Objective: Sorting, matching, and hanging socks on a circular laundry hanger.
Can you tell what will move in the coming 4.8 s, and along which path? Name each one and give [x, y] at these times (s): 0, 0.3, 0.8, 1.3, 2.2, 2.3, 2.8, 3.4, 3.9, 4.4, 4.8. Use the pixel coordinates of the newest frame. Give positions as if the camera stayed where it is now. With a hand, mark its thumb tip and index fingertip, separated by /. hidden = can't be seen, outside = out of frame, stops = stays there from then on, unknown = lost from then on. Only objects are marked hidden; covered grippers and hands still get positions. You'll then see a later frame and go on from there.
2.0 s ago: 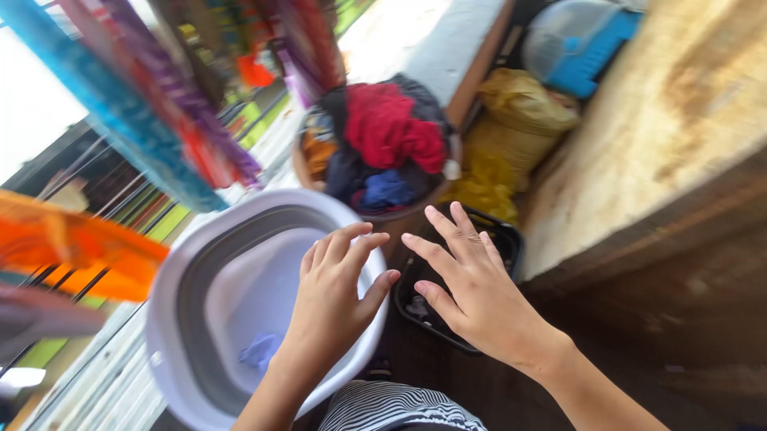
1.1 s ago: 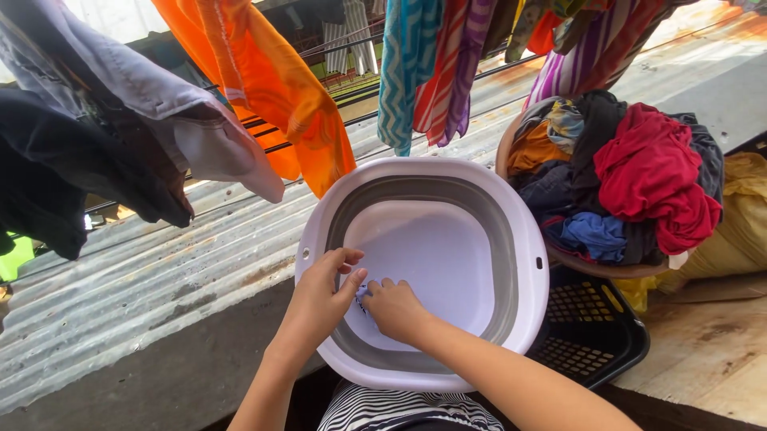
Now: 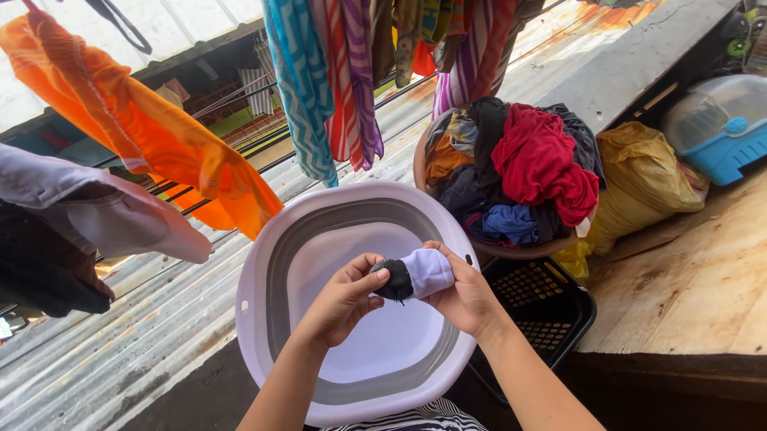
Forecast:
white ankle sock with black and gray sole: [413, 275] [408, 279] [410, 265] [398, 269] [419, 261] [423, 263] [426, 274] [416, 257] [428, 254] [418, 244] [421, 249]
left hand: [385, 270]/[384, 268] [386, 258]/[381, 259] [401, 280]/[400, 277] [387, 270]/[379, 260] [408, 282]/[409, 265] [423, 293]/[418, 282] [400, 250]/[402, 255] [394, 254]/[394, 257] [398, 246]/[390, 247] [403, 239]/[408, 237] [380, 250]/[383, 241]
right hand: [437, 248]/[426, 249] [415, 278]/[402, 263] [407, 274]/[407, 271] [409, 273]/[420, 276] [427, 255]/[431, 245] [428, 252]/[436, 250] [430, 268]/[421, 260] [434, 257]/[437, 257] [453, 242]/[456, 242] [448, 241]/[443, 238] [464, 239]/[468, 221]

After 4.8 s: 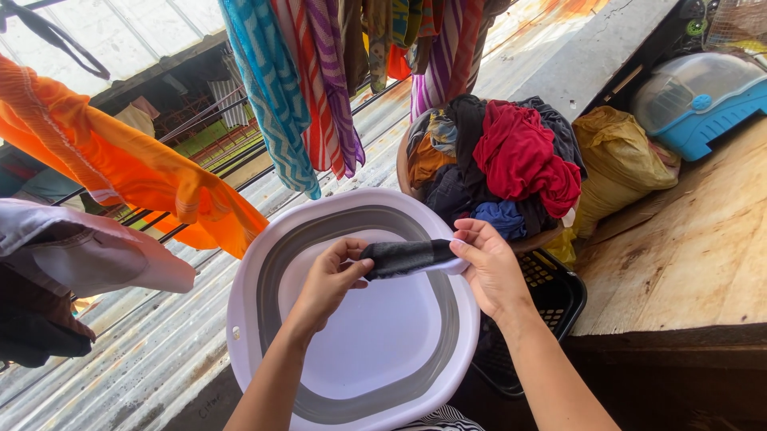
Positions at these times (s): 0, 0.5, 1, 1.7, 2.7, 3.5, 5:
white ankle sock with black and gray sole: [411, 257] [469, 259] [629, 337] outside outside outside hidden
left hand: [369, 262]/[371, 253] [466, 275]/[462, 251] [633, 347]/[620, 320] outside outside unknown
right hand: [453, 243]/[456, 225] [491, 245]/[493, 231] [648, 334]/[643, 323] outside unknown

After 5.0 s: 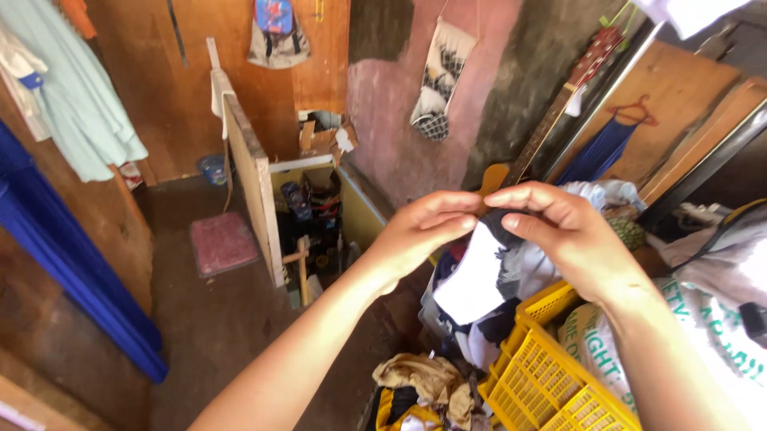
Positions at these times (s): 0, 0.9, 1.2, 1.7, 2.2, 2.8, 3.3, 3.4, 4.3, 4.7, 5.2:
white ankle sock with black and gray sole: [485, 266] outside outside outside outside outside outside outside outside hidden hidden
left hand: [466, 222]/[477, 200] outside outside outside outside outside outside outside [534, 15]/outside [201, 292]/[146, 240] unknown
right hand: [507, 222]/[489, 203] outside outside outside outside outside outside outside [568, 45]/[568, 1] [301, 265]/[265, 214] outside

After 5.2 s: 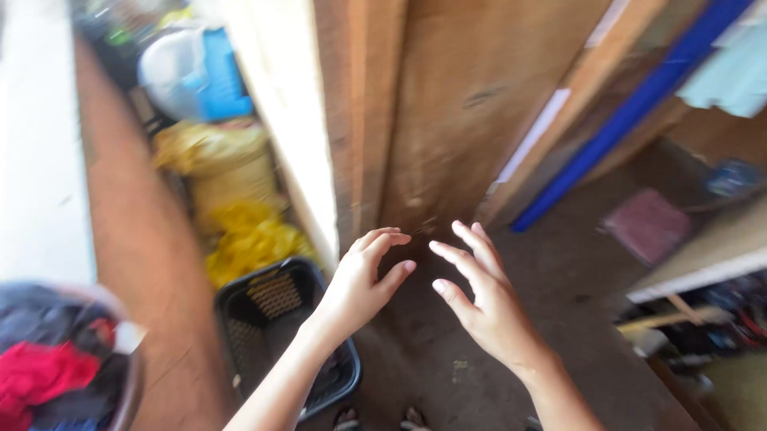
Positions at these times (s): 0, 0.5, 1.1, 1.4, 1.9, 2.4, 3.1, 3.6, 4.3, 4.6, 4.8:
white ankle sock with black and gray sole: hidden hidden [279, 375] [279, 375] [284, 397] [275, 362] [267, 354] [265, 354] [261, 356] [256, 353] [247, 349]
white ankle sock with black and gray sole: hidden hidden hidden hidden hidden [290, 378] [279, 373] [276, 373] [275, 380] [273, 377] [268, 374]
bundle of blue, gray and red underwear: hidden [303, 346] [303, 346] [303, 346] [303, 346] [303, 346] [294, 350] [297, 370] [305, 363] [296, 345] [285, 339]
left hand: [412, 265]/[407, 238] [253, 333]/[244, 325] [267, 382]/[267, 378] [272, 377]/[272, 374] [275, 364]/[273, 360] [282, 370]/[279, 372] [271, 364]/[270, 362] [269, 365]/[268, 363] [266, 369]/[265, 368] [263, 367]/[262, 366] [257, 364]/[256, 363]
right hand: [437, 286]/[435, 246] [289, 330]/[277, 303] [299, 377]/[292, 363] [302, 401]/[295, 388] [302, 406]/[289, 394] [286, 373]/[285, 366] [288, 391]/[286, 376] [312, 368]/[286, 363] [311, 375]/[305, 367] [310, 355]/[307, 343] [303, 345]/[302, 334]

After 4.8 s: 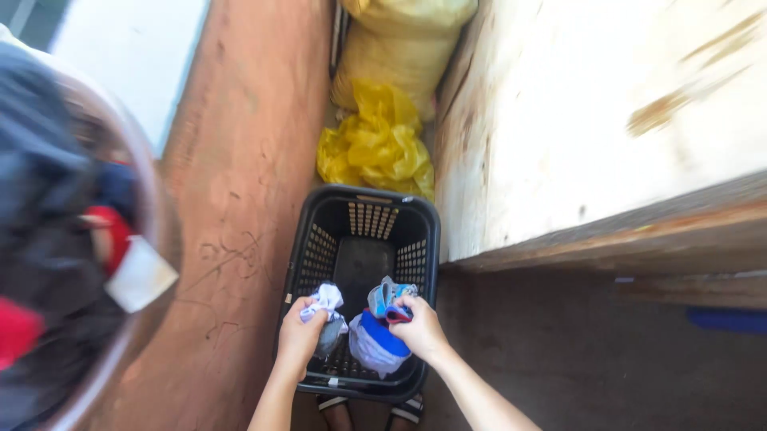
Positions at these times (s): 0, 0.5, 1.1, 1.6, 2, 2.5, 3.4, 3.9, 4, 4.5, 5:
white ankle sock with black and gray sole: [325, 300] outside hidden hidden hidden hidden hidden hidden hidden hidden hidden
white ankle sock with black and gray sole: [331, 334] outside hidden hidden hidden hidden hidden hidden hidden hidden hidden
left hand: [325, 312]/[324, 307] [229, 409]/[227, 388] unknown
right hand: [391, 326]/[396, 308] [359, 372]/[355, 338] unknown

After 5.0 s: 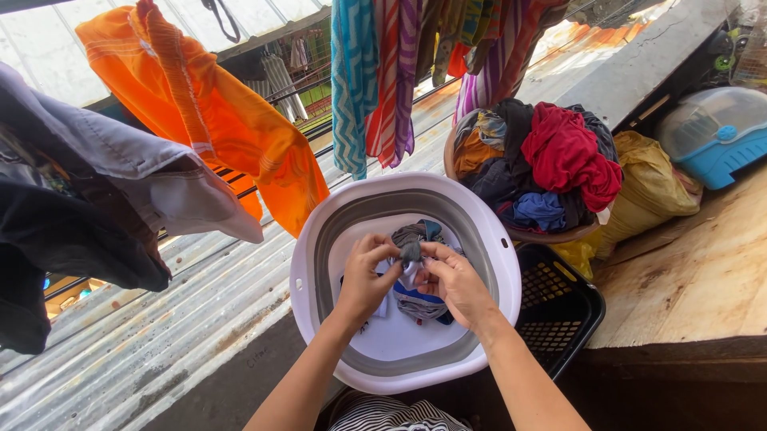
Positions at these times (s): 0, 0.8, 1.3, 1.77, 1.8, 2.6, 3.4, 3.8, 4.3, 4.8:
white ankle sock with black and gray sole: [410, 255] [398, 260] [410, 263] [421, 279] [426, 280] [406, 261] [403, 268] [414, 273] [417, 279] [385, 257]
left hand: [399, 267]/[398, 256] [344, 232]/[359, 236] [383, 249]/[390, 256] [380, 276]/[371, 264] [387, 282]/[378, 261] [390, 256]/[403, 258] [396, 258]/[396, 255] [395, 255]/[412, 259] [412, 275]/[425, 275] [394, 253]/[396, 250]
right hand: [426, 258]/[412, 250] [441, 246]/[438, 258] [409, 270]/[418, 270] [434, 262]/[426, 244] [433, 261]/[426, 245] [432, 262]/[430, 264] [419, 263]/[415, 263] [422, 254]/[419, 262] [422, 245]/[417, 251] [420, 288]/[417, 284]

